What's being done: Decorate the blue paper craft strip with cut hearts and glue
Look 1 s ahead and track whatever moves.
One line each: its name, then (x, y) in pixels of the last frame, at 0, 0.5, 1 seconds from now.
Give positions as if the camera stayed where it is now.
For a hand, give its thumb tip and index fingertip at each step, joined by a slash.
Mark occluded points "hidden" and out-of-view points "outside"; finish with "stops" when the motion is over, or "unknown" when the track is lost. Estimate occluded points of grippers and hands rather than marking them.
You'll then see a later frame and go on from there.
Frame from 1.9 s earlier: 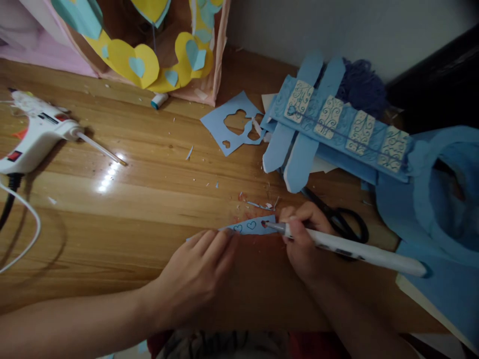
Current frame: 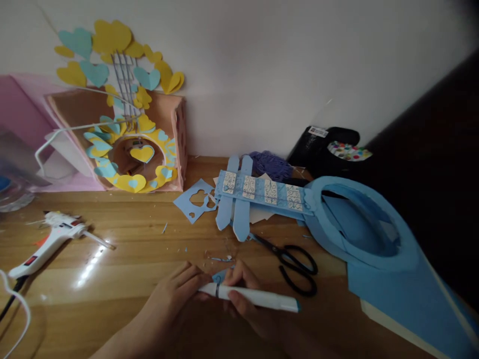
white marker pen: (253, 297) (228, 262) (172, 208)
white marker cap with teal end: (208, 289) (196, 260) (160, 220)
left hand: (204, 291)/(215, 287) (183, 265)/(198, 253) (170, 238)/(170, 228)
right hand: (232, 290)/(233, 290) (226, 291)/(221, 275) (297, 269)/(289, 258)

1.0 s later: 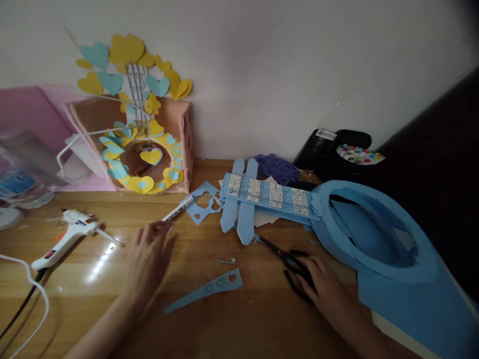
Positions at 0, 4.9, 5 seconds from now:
white marker pen: (178, 209) (171, 218) (171, 218)
white marker cap with teal end: (167, 220) (155, 232) (155, 232)
tapered blue paper strip with hearts: (210, 289) (183, 265) (183, 266)
left hand: (176, 238)/(176, 228) (192, 270)/(187, 289) (191, 271)/(185, 284)

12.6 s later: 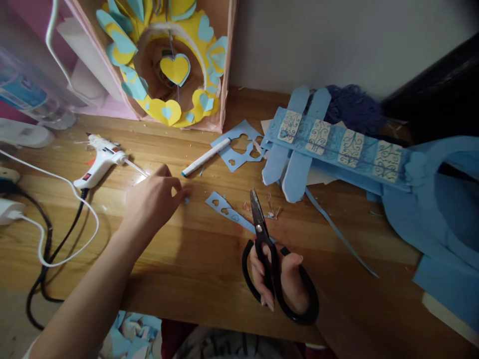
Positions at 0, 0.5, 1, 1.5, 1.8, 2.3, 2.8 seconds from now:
black scissors: (266, 251) (263, 259) (260, 260) stops
tapered blue paper strip with hearts: (234, 215) (239, 203) (246, 211) (243, 211) (243, 211) (245, 213) (244, 215)
left hand: (191, 187)/(180, 194) (235, 203)/(230, 206) (247, 211)/(234, 220) (249, 214)/(238, 224) (244, 211)/(233, 221) (240, 208)/(230, 220) (240, 212)/(230, 222)
right hand: (288, 257)/(256, 276) (284, 255)/(252, 277) (277, 271)/(248, 283) (274, 271)/(247, 279) (271, 274)/(248, 280) (280, 283)/(247, 282) (277, 284)/(250, 283)

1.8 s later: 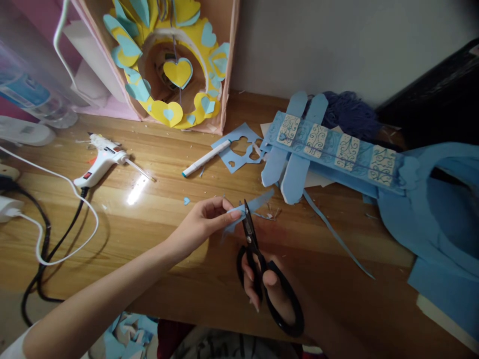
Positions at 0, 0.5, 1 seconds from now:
right hand: (270, 273)/(247, 280) (278, 282)/(246, 282) (276, 282)/(248, 283)

